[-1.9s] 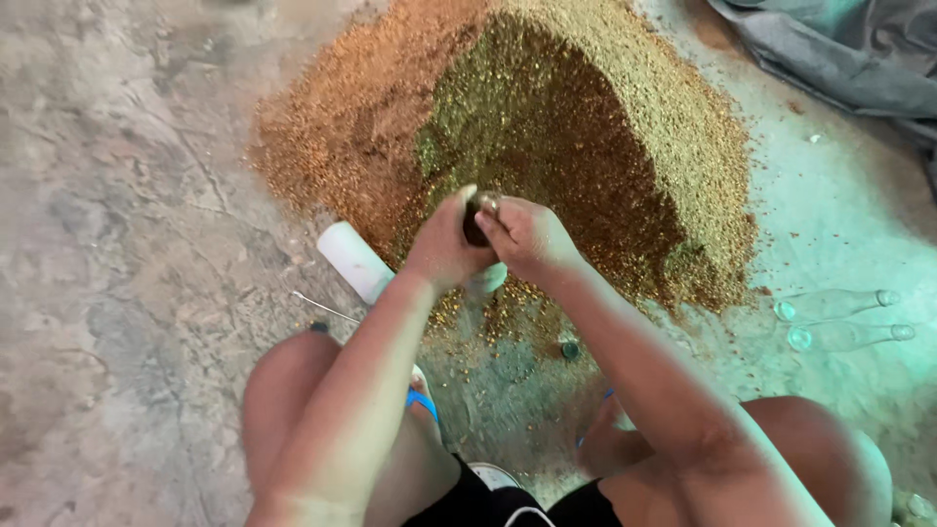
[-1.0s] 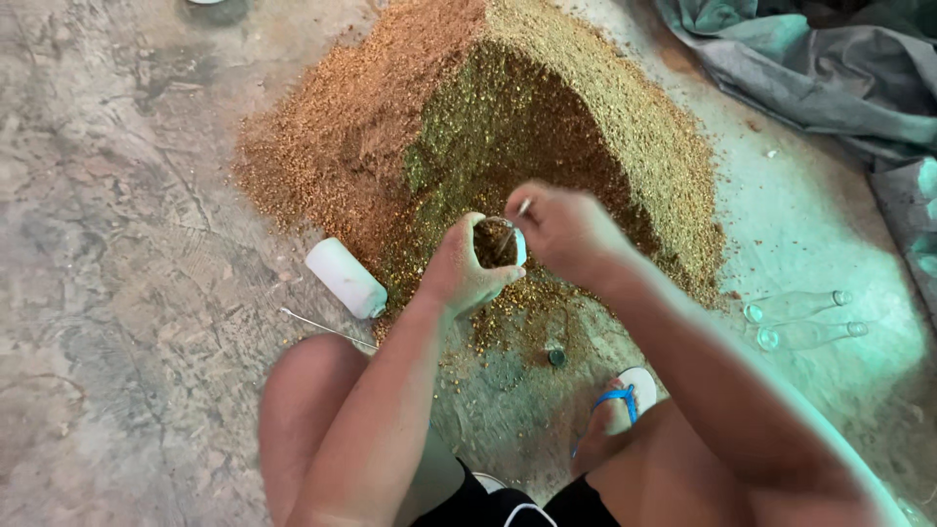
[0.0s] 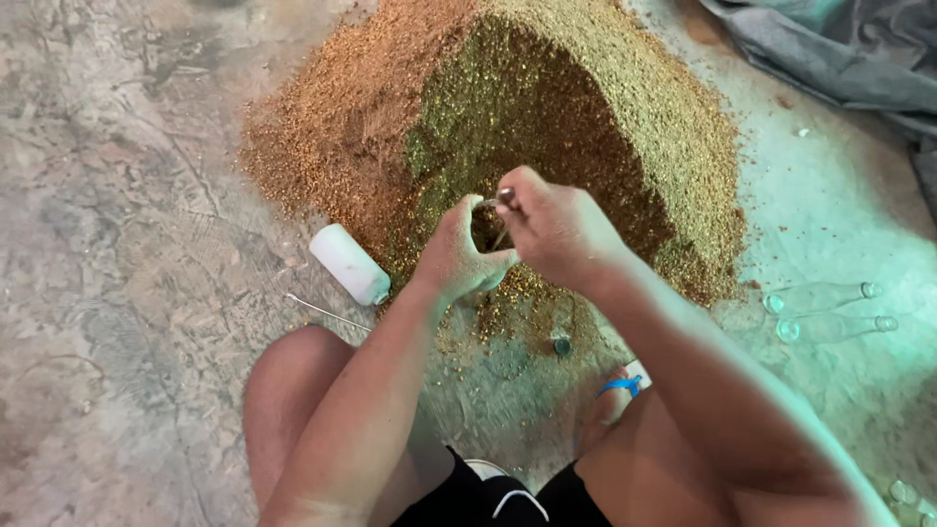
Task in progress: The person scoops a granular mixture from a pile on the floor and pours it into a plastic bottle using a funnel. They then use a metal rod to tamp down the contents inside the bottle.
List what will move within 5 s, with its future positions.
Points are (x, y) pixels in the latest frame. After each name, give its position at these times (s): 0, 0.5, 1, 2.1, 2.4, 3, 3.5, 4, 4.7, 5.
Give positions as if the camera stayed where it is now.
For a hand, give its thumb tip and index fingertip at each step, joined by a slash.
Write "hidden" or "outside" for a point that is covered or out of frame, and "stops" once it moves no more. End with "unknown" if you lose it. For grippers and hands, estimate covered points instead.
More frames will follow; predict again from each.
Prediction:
metal rod with loop handle: (505, 205) (512, 197) (506, 200) (505, 192) (508, 195) (505, 200) (513, 189) (499, 196) (524, 202) (505, 221)
right hand: (507, 218)/(508, 203) (512, 199)/(509, 199) (512, 202)/(502, 200) (506, 204)/(506, 199) (510, 190)/(509, 193) (505, 198)/(504, 196) (516, 178)/(512, 184) (494, 198)/(498, 194) (519, 202)/(518, 199) (505, 236)/(507, 232)

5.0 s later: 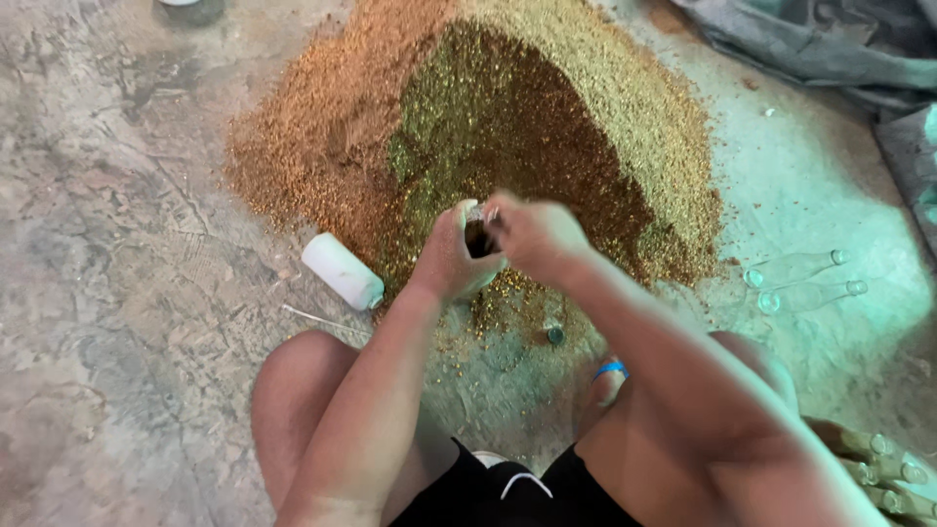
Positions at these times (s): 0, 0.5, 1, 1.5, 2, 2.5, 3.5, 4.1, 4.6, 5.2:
metal rod with loop handle: (493, 217) (501, 201) (505, 194) (491, 213) (489, 213) (505, 194) (499, 195) (498, 193) (498, 208) (493, 204)
left hand: (521, 257)/(485, 198) (508, 258)/(472, 200) (510, 256)/(476, 200) (515, 263)/(486, 213) (512, 263)/(488, 221) (506, 258)/(471, 200) (514, 257)/(481, 199) (519, 258)/(487, 201) (510, 260)/(479, 202) (513, 253)/(478, 199)
right hand: (494, 231)/(496, 227) (505, 195)/(502, 193) (505, 196)/(507, 189) (492, 220)/(488, 217) (493, 221)/(489, 223) (512, 189)/(503, 188) (502, 207)/(499, 192) (502, 210)/(499, 193) (504, 204)/(497, 196) (494, 208)/(491, 200)

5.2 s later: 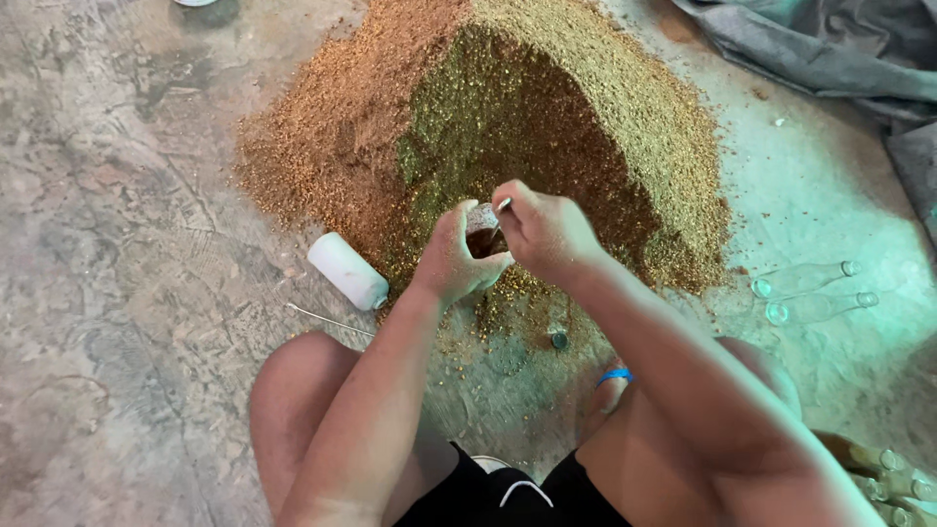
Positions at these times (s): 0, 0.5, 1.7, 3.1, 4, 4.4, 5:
right hand: (504, 214)/(500, 206) (495, 221)/(494, 215) (516, 208)/(514, 208) (501, 241)/(495, 237) (495, 224)/(492, 227) (519, 199)/(514, 201) (499, 227)/(500, 223)

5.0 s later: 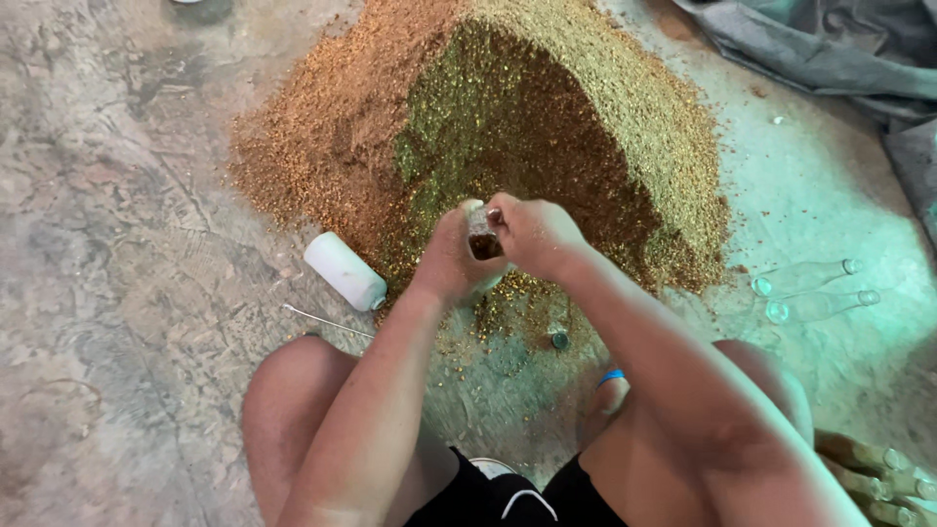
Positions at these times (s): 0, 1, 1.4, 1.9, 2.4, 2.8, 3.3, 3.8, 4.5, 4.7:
white plastic funnel (cut bottle): (485, 236) (491, 228) (485, 232) (487, 231) (512, 221) (507, 190) (501, 232) (481, 222) (489, 217) (489, 217)
metal rod with loop handle: (495, 218) (510, 197) (494, 207) (497, 242) (544, 214) (550, 172) (497, 171) (462, 153) (470, 158) (470, 158)
glass bottle: hidden hidden hidden hidden (494, 279) (494, 273) (467, 272) (475, 266) (574, 304) (592, 319)
left hand: (529, 258)/(496, 204) (521, 256)/(484, 199) (514, 255)/(485, 198) (517, 266)/(482, 219) (503, 277)/(497, 260) (499, 273)/(491, 257) (473, 276)/(462, 263) (481, 270)/(471, 261) (579, 306)/(582, 287) (567, 307)/(573, 290)
right hand: (497, 225)/(499, 221) (520, 187)/(516, 191) (495, 218)/(496, 209) (484, 257)/(496, 246) (519, 230)/(536, 225) (515, 201)/(532, 192) (494, 210)/(505, 201) (465, 191)/(476, 166) (572, 305)/(569, 295) (575, 320)/(592, 307)

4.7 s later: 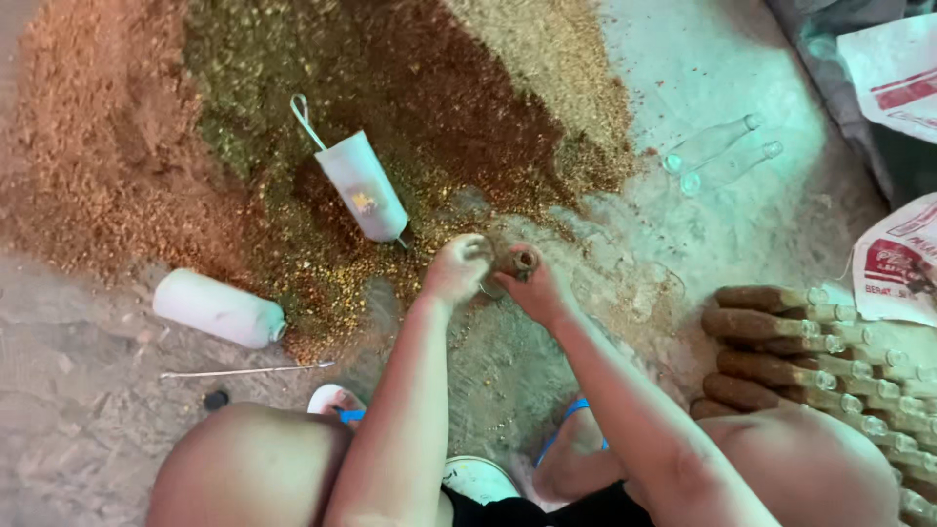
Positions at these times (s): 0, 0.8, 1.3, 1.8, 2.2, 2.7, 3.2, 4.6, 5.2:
glass bottle: (514, 265) (513, 274) (504, 274) (514, 282) (513, 281) (511, 285) (508, 283) (517, 290) (500, 271)
left hand: (484, 260)/(485, 238) (491, 256)/(487, 266) (485, 250)/(483, 260) (489, 254)/(489, 264) (491, 254)/(491, 264) (490, 251)/(490, 260) (489, 250)/(491, 258) (490, 262)/(492, 275) (482, 287)/(479, 265)
right hand: (496, 273)/(510, 252) (500, 285)/(513, 263) (493, 288)/(503, 266) (501, 293)/(516, 272) (495, 296)/(509, 278) (499, 295)/(509, 275) (494, 290)/(509, 270) (505, 302)/(521, 280) (496, 276)/(510, 258)

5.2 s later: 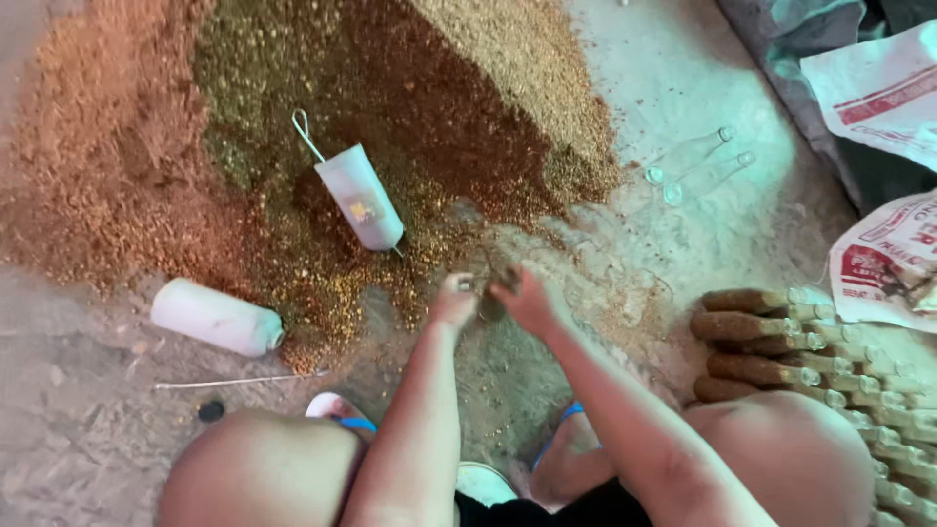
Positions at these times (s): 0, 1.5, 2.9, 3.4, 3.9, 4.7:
glass bottle: (495, 281) (431, 192) (435, 189) (430, 185) (433, 202) (424, 180)
left hand: (477, 297)/(474, 275) (448, 210)/(418, 202) (446, 207)/(421, 199) (450, 206)/(415, 191) (451, 220)/(419, 212) (443, 202)/(412, 188)
right hand: (491, 286)/(504, 268) (458, 158)/(433, 132) (466, 165)/(445, 130) (460, 165)/(456, 147) (450, 188)/(456, 185) (451, 152)/(426, 143)

